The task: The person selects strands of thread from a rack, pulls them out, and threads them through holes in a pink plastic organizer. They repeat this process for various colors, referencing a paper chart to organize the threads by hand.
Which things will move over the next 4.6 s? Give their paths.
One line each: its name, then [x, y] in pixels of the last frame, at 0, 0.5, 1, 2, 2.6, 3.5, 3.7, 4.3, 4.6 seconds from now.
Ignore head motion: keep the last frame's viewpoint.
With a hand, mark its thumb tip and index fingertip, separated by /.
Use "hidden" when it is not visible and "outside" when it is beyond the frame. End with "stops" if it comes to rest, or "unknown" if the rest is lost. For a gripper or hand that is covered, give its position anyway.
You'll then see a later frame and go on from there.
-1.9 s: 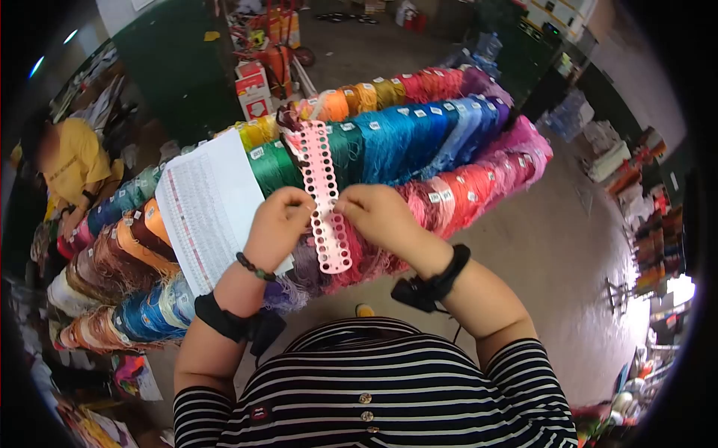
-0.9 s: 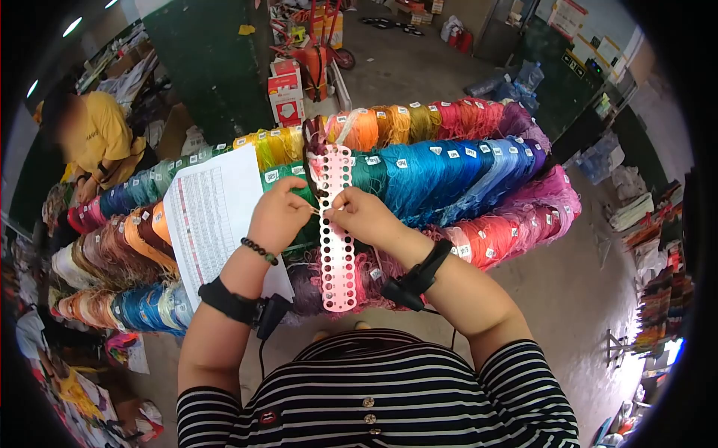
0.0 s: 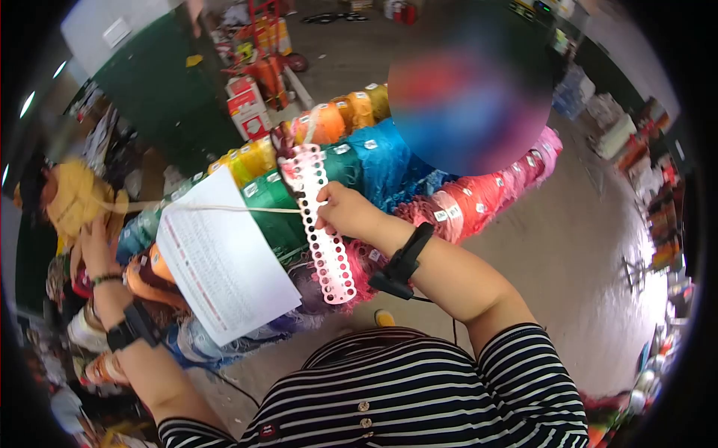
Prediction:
tan thread strand: hidden hidden hidden hidden outside outside [565, 432] [521, 338] [450, 336]

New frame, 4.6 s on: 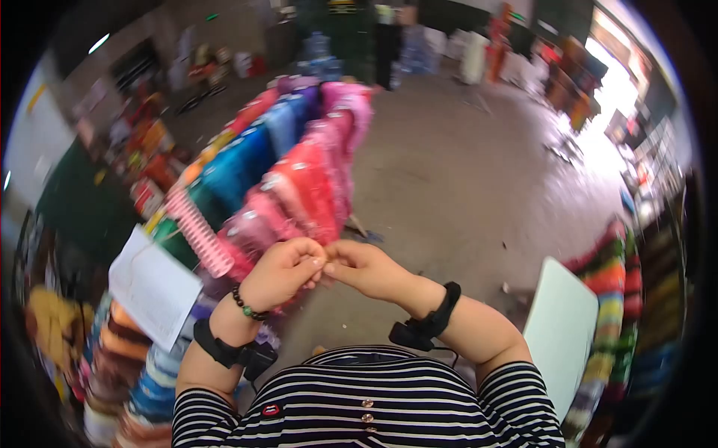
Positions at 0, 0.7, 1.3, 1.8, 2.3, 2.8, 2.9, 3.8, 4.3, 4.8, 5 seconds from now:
tan thread strand: [325, 263] [235, 223] [203, 236] [203, 230] [214, 218] [186, 235] [163, 261] [192, 280] stops
left hand: [321, 260]/[323, 263] [179, 244]/[185, 243] [180, 228]/[176, 225] [180, 228]/[173, 222] [181, 222]/[178, 214] [145, 239]/[149, 235] [116, 272]/[119, 265] [196, 382]/[200, 382] [130, 338]/[131, 336] [134, 332]/[143, 333] [134, 333]/[144, 335]
right hand: [331, 265]/[326, 261] [195, 189]/[197, 196] [188, 220]/[193, 228] [184, 219]/[191, 221] [185, 212]/[184, 213] [194, 218]/[199, 219] [195, 214]/[202, 216] [211, 209]/[215, 207] [208, 219]/[212, 218] [206, 225]/[213, 218] [209, 226]/[214, 220]

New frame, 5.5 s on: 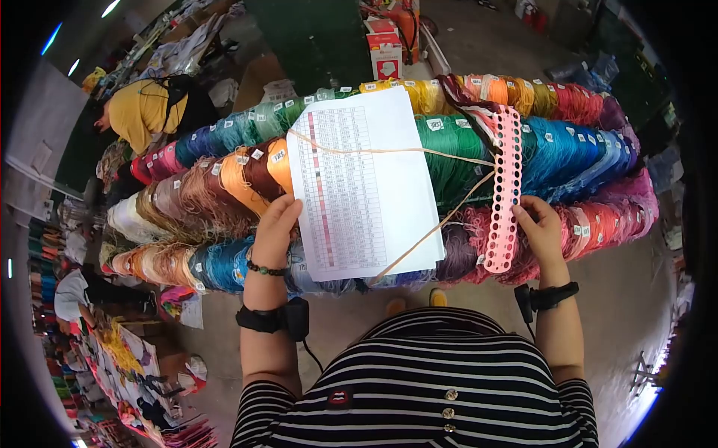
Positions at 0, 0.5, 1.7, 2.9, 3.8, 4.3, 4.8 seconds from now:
left hand: [296, 202]/[306, 200] [307, 197]/[317, 190] [299, 190]/[312, 186] outside outside outside outside
right hand: [517, 209]/[518, 202] [516, 210]/[517, 205] [516, 209]/[517, 203] [222, 387]/[221, 380] [189, 403]/[193, 398] [198, 391]/[201, 388] [193, 394]/[197, 391]

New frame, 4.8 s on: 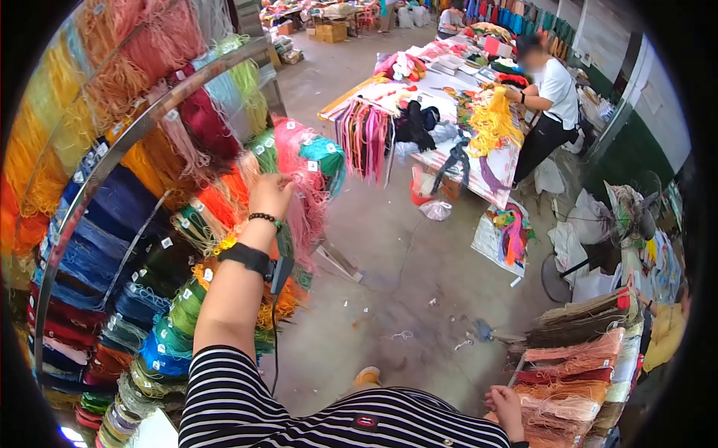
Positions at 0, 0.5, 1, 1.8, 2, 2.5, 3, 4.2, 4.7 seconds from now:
pink thread strand: hidden hidden [318, 181] [431, 407] outside outside hidden hidden hidden
left hand: [293, 185]/[285, 179] [301, 190]/[290, 163] [300, 190]/[294, 167] [301, 189]/[292, 167] [325, 191]/[317, 168] outside unknown
right hand: [494, 390]/[491, 388] [373, 245]/[373, 237] [322, 181]/[321, 181] [493, 405]/[494, 406] [509, 415]/[505, 416] unknown

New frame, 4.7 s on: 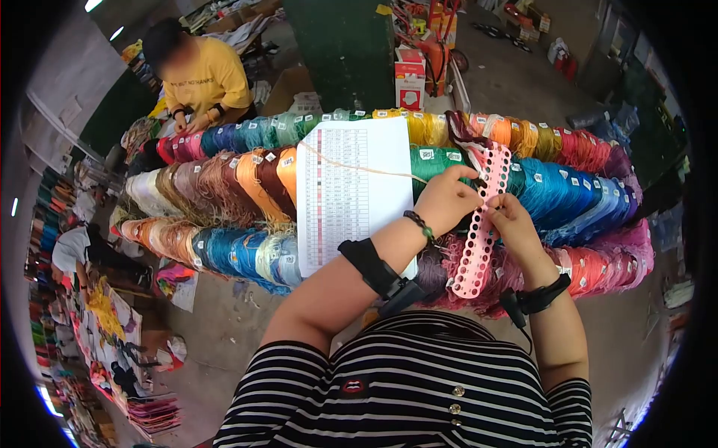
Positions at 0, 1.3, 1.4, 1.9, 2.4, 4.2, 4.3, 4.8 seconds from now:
pink thread strand: [485, 206] [397, 241] stops
mauve thread strand: hidden hidden hidden hidden [609, 149] [651, 132] hidden [529, 194]
left hand: [477, 201]/[474, 177] [262, 305]/[263, 304] [277, 305]/[280, 306] [356, 306]/[351, 302] [401, 299]/[394, 298] [425, 304]/[426, 313] [441, 292]/[441, 303] [466, 210]/[469, 209]
right hand: [489, 209]/[489, 207] [490, 217]/[494, 211] [498, 215]/[506, 207] [616, 167]/[616, 165] [613, 154]/[611, 154] unknown

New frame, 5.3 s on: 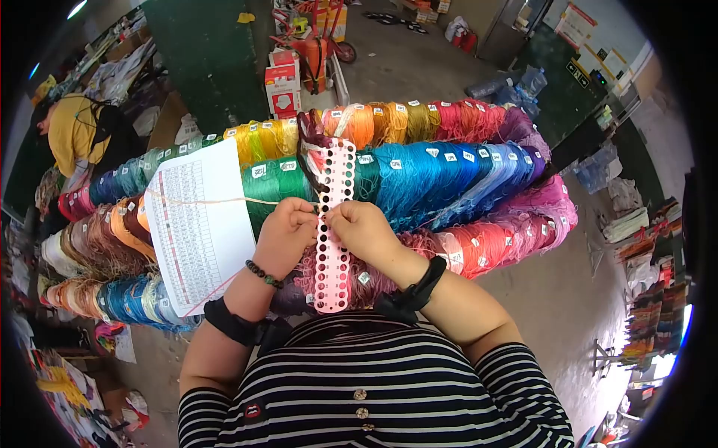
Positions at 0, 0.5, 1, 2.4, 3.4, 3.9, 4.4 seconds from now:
pink plastic thread organizer: [335, 226] [338, 227] [337, 226] [319, 229] [310, 232] [310, 232] hidden
mauve thread strand: [322, 220] [325, 213] [433, 208] [286, 249] [286, 249] [286, 249] hidden
left hand: [313, 225]/[312, 211] [319, 223]/[314, 194] [328, 230]/[328, 199] [159, 259]/[157, 251] [131, 288]/[130, 277] [195, 447]/[196, 443] outside
right hand: [331, 218]/[330, 226] [333, 217]/[338, 224] [341, 220]/[340, 211] [333, 245]/[345, 211] [351, 234]/[364, 204] [300, 309]/[280, 292] outside

